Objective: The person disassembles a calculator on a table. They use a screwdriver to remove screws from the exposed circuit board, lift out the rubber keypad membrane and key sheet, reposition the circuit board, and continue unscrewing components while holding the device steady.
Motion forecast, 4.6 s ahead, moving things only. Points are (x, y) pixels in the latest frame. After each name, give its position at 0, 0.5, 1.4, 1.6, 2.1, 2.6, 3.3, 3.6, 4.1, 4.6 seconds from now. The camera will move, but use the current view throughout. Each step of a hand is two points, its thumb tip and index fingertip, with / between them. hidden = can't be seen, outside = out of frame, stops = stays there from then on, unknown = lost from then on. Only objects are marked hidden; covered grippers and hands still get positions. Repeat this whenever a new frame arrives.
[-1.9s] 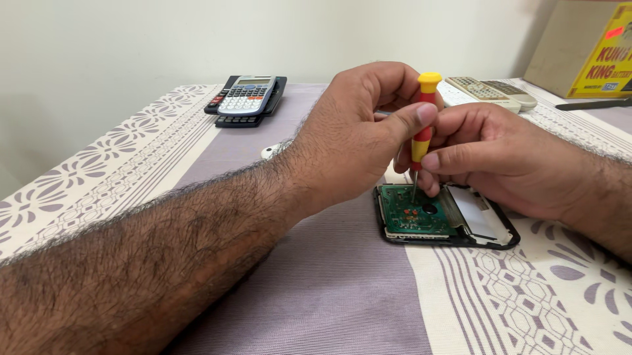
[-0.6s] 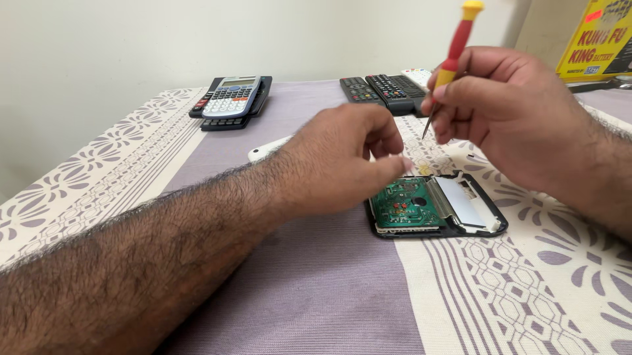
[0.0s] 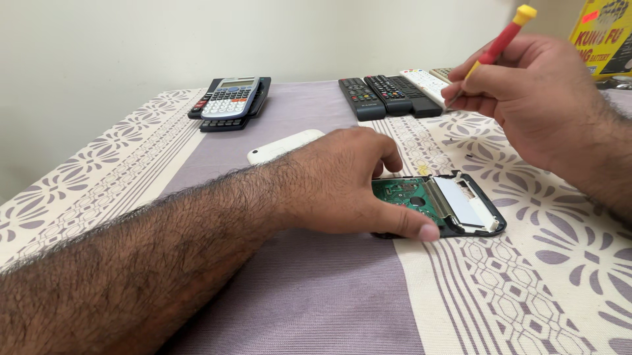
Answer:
red and yellow screwdriver: (487, 58) (484, 81) (462, 121) (454, 126) (447, 115) (434, 119) (439, 129) (441, 124) stops
left hand: (430, 228)/(383, 179) (426, 246)/(385, 183) (415, 234)/(374, 178) (416, 236)/(374, 179) (409, 241)/(373, 181) (396, 148)/(382, 166) (393, 139)/(387, 154) (383, 128)/(381, 142) (393, 137)/(385, 154) (391, 127)/(386, 148)
right hand: (466, 76)/(459, 73) (455, 96)/(456, 106) (442, 150)/(441, 147) (433, 154)/(436, 147) (427, 132)/(428, 133) (411, 141)/(405, 140) (411, 150)/(412, 147) (409, 144)/(401, 142) (405, 144)/(400, 138) (411, 143)/(403, 141)

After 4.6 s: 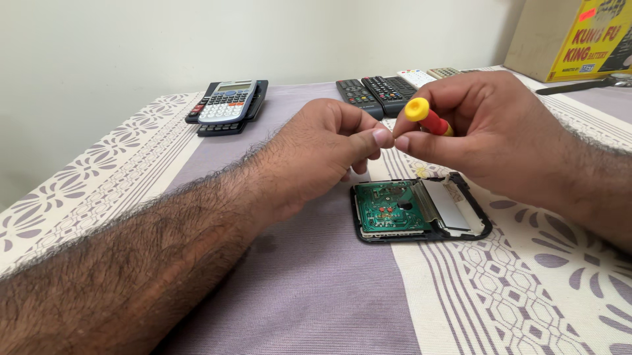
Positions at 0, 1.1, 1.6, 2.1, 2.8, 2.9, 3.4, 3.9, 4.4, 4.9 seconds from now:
red and yellow screwdriver: (437, 125) (441, 167) (435, 169) (437, 170) (430, 169) (426, 154) (421, 117) (413, 136) stops
opened black calculator with green circuit board: (419, 208) (415, 202) (413, 202) (413, 203) (412, 202) (412, 203) (409, 200) stops
left hand: (387, 129)/(383, 150) (411, 240)/(373, 180) (407, 241)/(372, 180) (406, 241)/(373, 181) (407, 239)/(367, 179) (407, 241)/(374, 180) (404, 234)/(365, 186) (406, 237)/(367, 187) (407, 236)/(364, 186) (406, 172)/(395, 125)
right hand: (407, 144)/(400, 142) (418, 210)/(426, 200) (412, 218)/(417, 210) (417, 215)/(415, 207) (406, 203)/(412, 197) (410, 180)/(409, 186) (424, 112)/(405, 114) (411, 137)/(393, 134) (410, 139)/(393, 138) (404, 149)/(398, 146)

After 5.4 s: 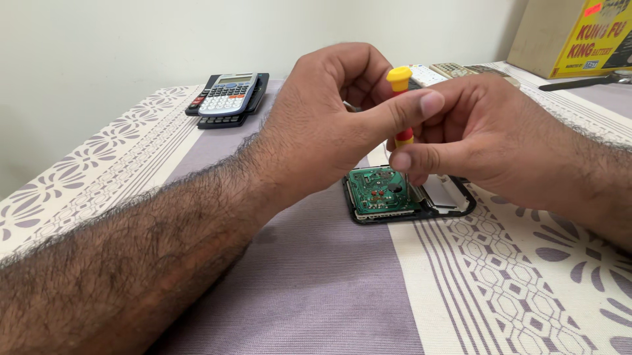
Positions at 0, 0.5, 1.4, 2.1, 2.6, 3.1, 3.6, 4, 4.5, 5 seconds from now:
red and yellow screwdriver: (404, 133) (406, 133) (408, 131) (413, 132) (413, 132) (414, 132) (420, 118) (438, 81) (460, 66) (490, 66)
left hand: (427, 104)/(386, 112) (419, 98)/(410, 109) (417, 99)/(410, 110) (425, 112)/(416, 118) (424, 110)/(417, 100) (423, 106)/(425, 107) (406, 102)/(415, 86) (376, 161)/(377, 142) (387, 177)/(371, 175) (391, 177)/(362, 171)
right hand: (399, 157)/(395, 153) (419, 123)/(393, 127) (424, 124)/(401, 129) (412, 140)/(402, 138) (417, 132)/(404, 136) (420, 137)/(402, 138) (424, 122)/(406, 125) (442, 79)/(424, 87) (460, 64)/(447, 70) (460, 77)/(451, 78)

